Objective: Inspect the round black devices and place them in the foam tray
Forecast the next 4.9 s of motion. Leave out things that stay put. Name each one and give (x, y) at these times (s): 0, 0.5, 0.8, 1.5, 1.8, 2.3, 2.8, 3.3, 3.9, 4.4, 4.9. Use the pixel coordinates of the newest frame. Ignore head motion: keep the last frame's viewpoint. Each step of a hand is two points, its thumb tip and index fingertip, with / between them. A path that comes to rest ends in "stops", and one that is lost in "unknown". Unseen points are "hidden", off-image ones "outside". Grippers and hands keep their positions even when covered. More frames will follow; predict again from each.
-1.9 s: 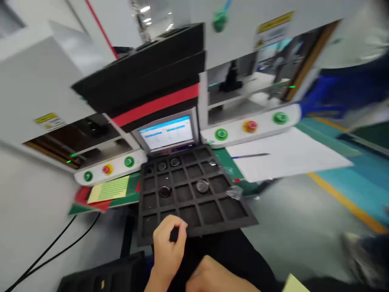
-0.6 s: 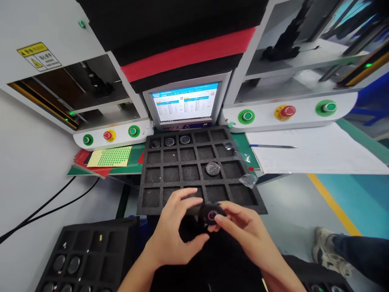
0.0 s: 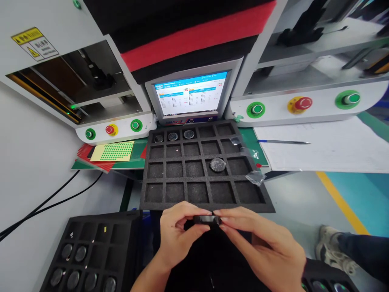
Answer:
round black smartwatch body: (207, 220) (209, 224) (209, 226) (209, 222) (209, 219) (209, 206) (195, 179) (204, 181) (211, 191) (218, 196) (215, 197)
clear protective film: (255, 177) (255, 177) (255, 177) (255, 177) (255, 177) (255, 177) (255, 177) (255, 177) (249, 192) (220, 210) (217, 203)
left hand: (213, 226)/(211, 216) (215, 232)/(213, 220) (218, 236)/(216, 222) (217, 231)/(214, 219) (216, 228)/(212, 217) (210, 208)/(212, 203) (195, 182)/(196, 177) (204, 182)/(200, 178) (221, 188)/(210, 188) (206, 190)/(221, 192) (218, 195)/(222, 190)
right hand: (222, 223)/(220, 226) (222, 224)/(223, 229) (224, 227)/(229, 235) (226, 223)/(232, 226) (224, 220)/(224, 226) (227, 208)/(221, 212) (191, 235)/(198, 247) (238, 195)/(243, 197) (260, 190)/(266, 194) (225, 204)/(229, 211) (220, 199)/(225, 197)

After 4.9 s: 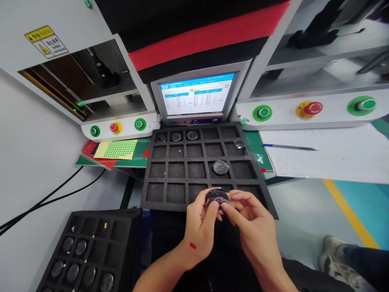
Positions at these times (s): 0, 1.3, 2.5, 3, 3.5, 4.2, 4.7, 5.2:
round black smartwatch body: (217, 200) (205, 133) (208, 135) stops
round black smartwatch body with red button: (221, 167) (221, 167) (212, 214) (208, 227) (213, 220) (221, 223) stops
left hand: (220, 197)/(224, 193) (168, 206)/(170, 207) (186, 216)/(209, 220) (203, 232)/(210, 216) (206, 224)/(209, 215) (204, 234)/(216, 221) (206, 231)/(218, 221) (209, 230)/(219, 222)
right hand: (222, 201)/(227, 200) (207, 141)/(207, 138) (229, 233)/(214, 228) (211, 227)/(206, 211) (218, 223)/(217, 220) (245, 244)/(227, 238) (234, 229)/(231, 234) (238, 229)/(233, 235)

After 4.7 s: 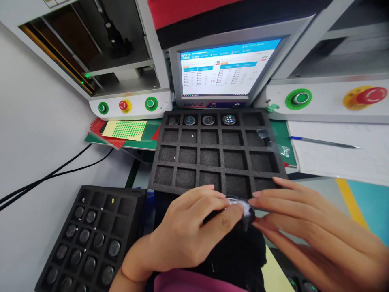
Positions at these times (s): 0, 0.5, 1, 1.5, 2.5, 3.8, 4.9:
round black smartwatch body with red button: (241, 212) (241, 211) (244, 213) (215, 190) (213, 178) (178, 157) (235, 225)
left hand: (229, 219)/(242, 211) (232, 219)/(241, 211) (226, 217)/(242, 211) (212, 200)/(216, 190) (214, 185)/(206, 185) (192, 162)/(182, 157) (250, 254)/(251, 204)
right hand: (260, 220)/(254, 225) (267, 222)/(258, 227) (268, 232)/(255, 232) (265, 234)/(256, 239) (206, 225)/(220, 235) (233, 218)/(225, 222) (257, 236)/(253, 242)

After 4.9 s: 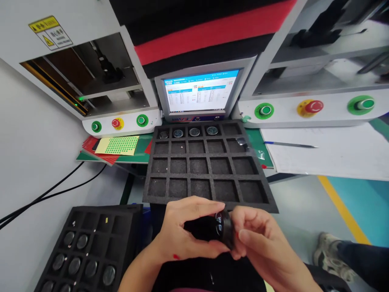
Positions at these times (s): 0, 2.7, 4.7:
round black smartwatch body with red button: (224, 227) (227, 210) (233, 212)
left hand: (233, 249)/(229, 204) (228, 213)/(222, 190) (224, 217)/(238, 213)
right hand: (232, 230)/(235, 239) (322, 124)/(320, 127) (237, 214)/(225, 209)

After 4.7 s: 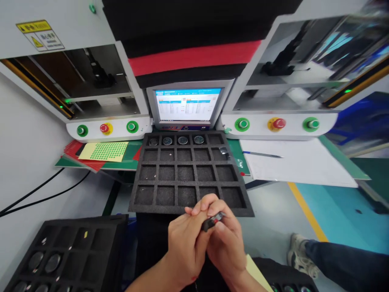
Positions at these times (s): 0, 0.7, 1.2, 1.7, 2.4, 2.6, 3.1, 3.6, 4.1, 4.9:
round black smartwatch body with red button: (213, 221) (208, 225) (203, 228) (205, 242) (209, 255) (210, 255) (211, 258) (217, 262) (214, 236) (203, 236)

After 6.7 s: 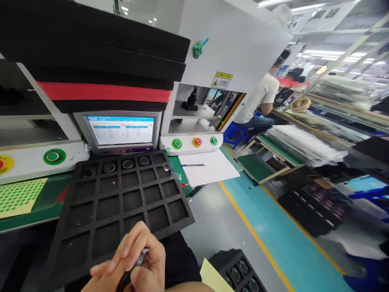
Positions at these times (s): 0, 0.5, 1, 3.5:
round black smartwatch body with red button: (134, 268) (126, 282) outside (139, 268)

